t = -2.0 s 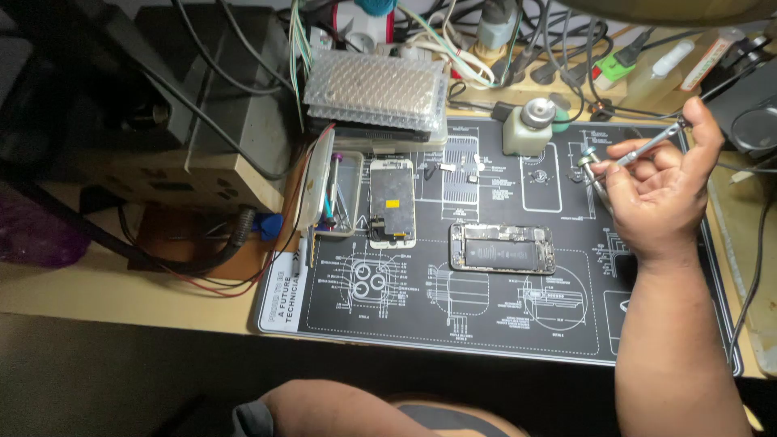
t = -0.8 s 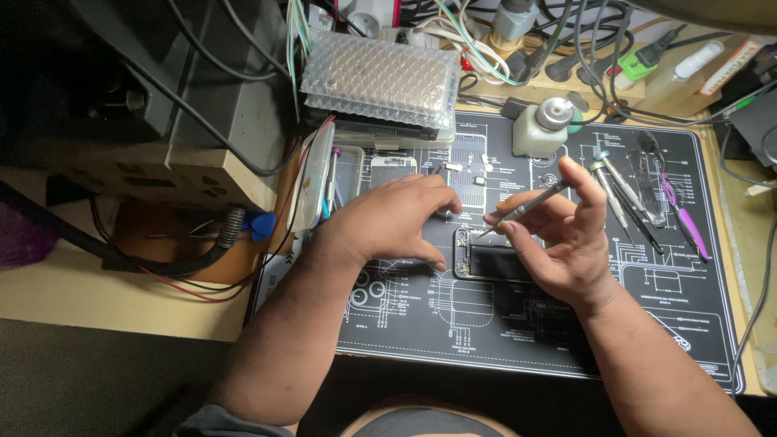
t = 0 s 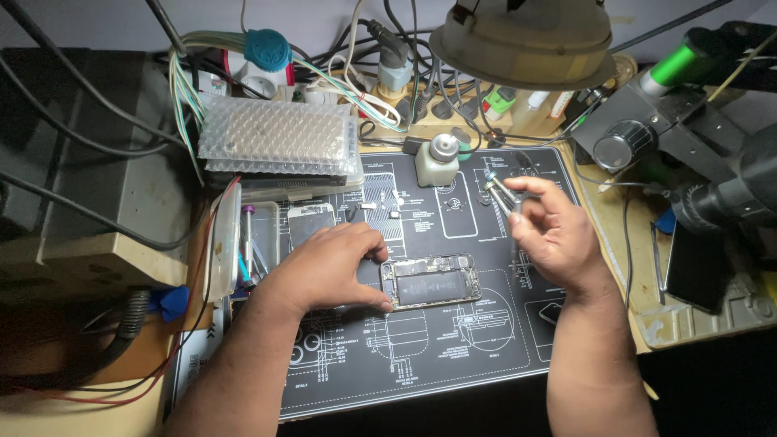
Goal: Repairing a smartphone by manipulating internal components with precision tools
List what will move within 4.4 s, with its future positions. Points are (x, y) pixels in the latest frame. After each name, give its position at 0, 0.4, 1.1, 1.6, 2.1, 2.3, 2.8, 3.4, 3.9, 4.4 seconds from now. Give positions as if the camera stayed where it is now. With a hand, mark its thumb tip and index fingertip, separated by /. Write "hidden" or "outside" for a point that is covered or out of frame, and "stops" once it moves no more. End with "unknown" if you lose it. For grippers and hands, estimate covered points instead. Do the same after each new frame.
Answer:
silver screwdriver with dark cap: (506, 204) (502, 228) (501, 252) stops
silver screwdriver with blue cap: (501, 189) (501, 189) (513, 173) (389, 269) (385, 269) (384, 270) (373, 267) (366, 273) stops
right hand: (516, 217)/(510, 185) (508, 246)/(499, 212) (525, 179)/(530, 178) (411, 265)/(422, 221) (410, 261)/(415, 222) (405, 265)/(407, 230) (397, 262)/(388, 233) (391, 265)/(375, 238) (401, 265)/(390, 239) (388, 277)/(381, 241)

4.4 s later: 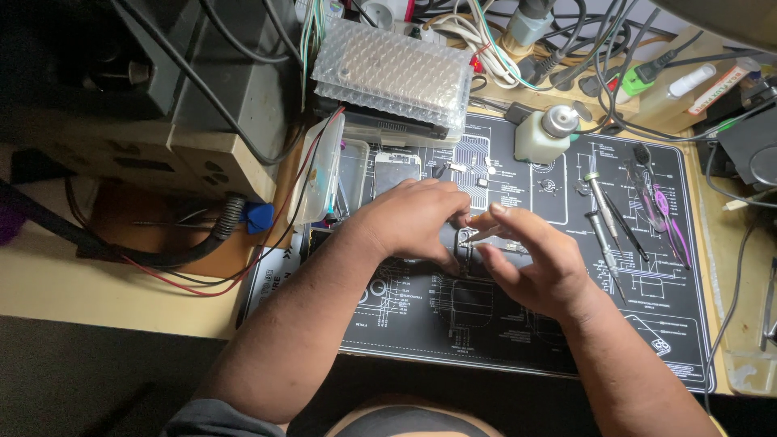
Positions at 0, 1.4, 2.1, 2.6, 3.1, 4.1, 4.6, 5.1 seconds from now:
silver screwdriver with blue cap: (488, 232) (634, 149) (613, 144) (614, 145) (651, 150) (598, 182) (629, 196) (644, 192)
silver screwdriver with green cap: (601, 203) (601, 203) (601, 203) (601, 203) (601, 203) (601, 203) (601, 203) (622, 184)
right hand: (476, 243)/(485, 203) (598, 166)/(614, 140) (581, 175)/(604, 129) (571, 171)/(603, 129) (628, 161)/(634, 135) (600, 187)/(598, 179) (599, 194)/(611, 205) (620, 188)/(634, 191)

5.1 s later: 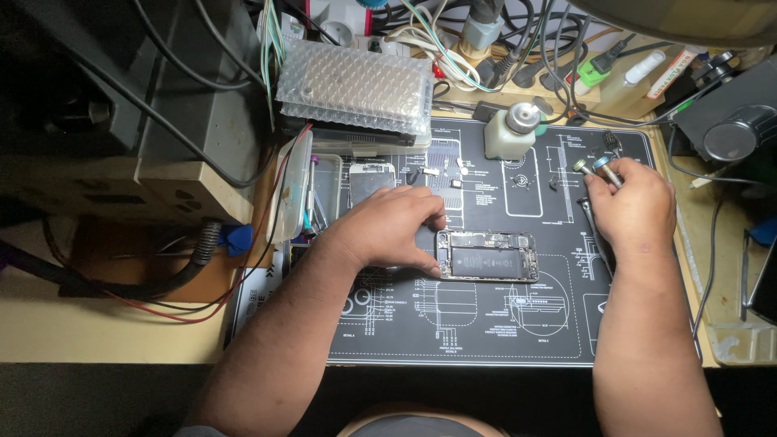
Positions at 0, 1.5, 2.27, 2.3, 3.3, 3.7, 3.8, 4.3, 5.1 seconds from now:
silver screwdriver with blue cap: (613, 178) (588, 185) (612, 158) (609, 160) (590, 190) (594, 204) stops
silver screwdriver with green cap: (588, 174) (606, 161) hidden hidden (612, 172) stops
left hand: (437, 277)/(436, 232) (438, 278)/(435, 233) (448, 295)/(452, 233) stops
right hand: (591, 177)/(605, 178) (586, 184)/(591, 185) (608, 164)/(613, 156) (604, 166)/(611, 157) (585, 192)/(596, 193) (524, 236)/(518, 224) (510, 252)/(502, 244) (503, 250)/(497, 247) (508, 253)/(495, 244)

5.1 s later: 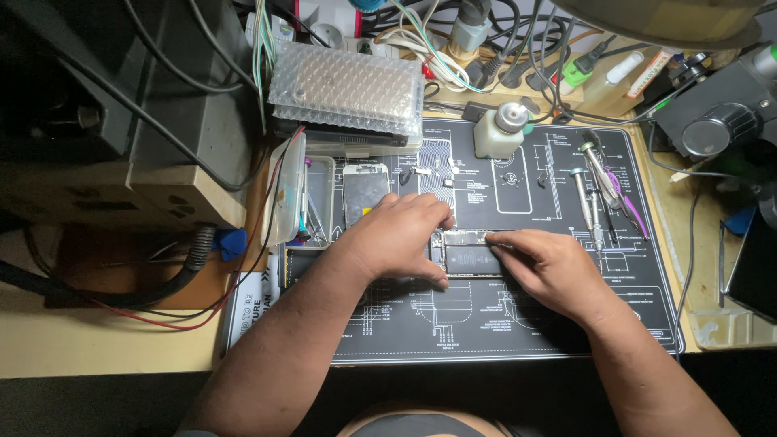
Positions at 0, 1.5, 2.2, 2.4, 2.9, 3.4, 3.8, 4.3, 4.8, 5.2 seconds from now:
right hand: (501, 249)/(487, 240) (507, 264)/(494, 241) (512, 269)/(523, 269) (511, 272)/(526, 279) (504, 272)/(499, 264) (495, 271)/(481, 254) (492, 270)/(474, 252) (496, 272)/(471, 257) (499, 267)/(468, 281) (485, 275)/(472, 279)

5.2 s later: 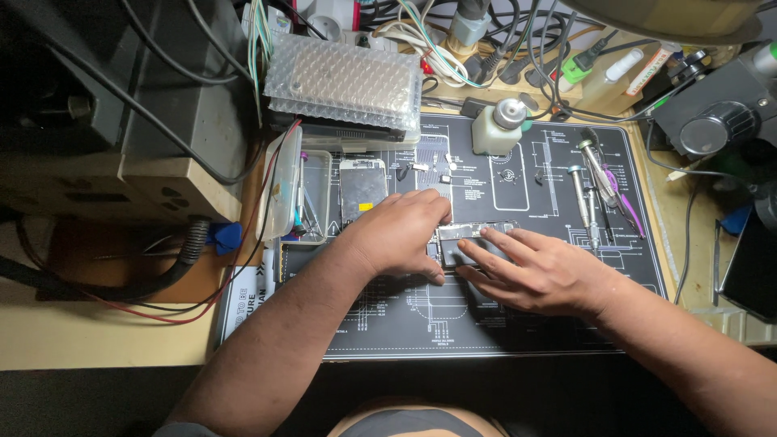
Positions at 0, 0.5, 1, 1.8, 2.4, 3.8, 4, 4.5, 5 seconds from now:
black phone battery: (474, 251) (471, 251) (473, 250) (473, 244) (483, 238) (552, 158) (545, 147) (537, 151) (545, 152)
right hand: (482, 271)/(468, 275) (466, 266)/(460, 257) (469, 264)/(462, 241) (476, 253)/(465, 235) (496, 243)/(494, 239) (566, 160)/(563, 165) (562, 151)/(555, 153) (553, 158)/(551, 157) (558, 161)/(561, 165)

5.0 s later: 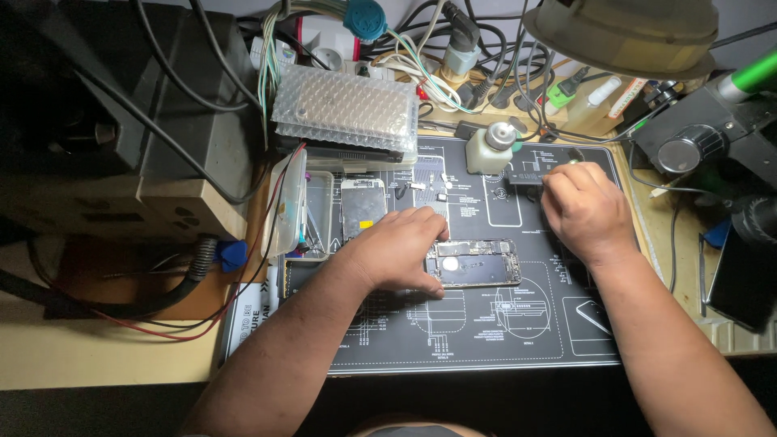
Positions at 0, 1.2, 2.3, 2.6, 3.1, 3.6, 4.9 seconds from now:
black phone battery: (535, 172) (495, 160) (509, 170) stops
left hand: (442, 296)/(441, 243) (440, 295)/(439, 242) (438, 296)/(441, 236) (435, 293)/(443, 241) (429, 277)/(437, 227) (429, 281)/(435, 238) (429, 282)/(429, 247)
right hand: (548, 181)/(551, 185) (512, 171)/(514, 178) (523, 186)/(516, 182) (528, 216)/(527, 209) (515, 236)/(516, 230) (493, 262)/(495, 253) (480, 256)/(481, 252)

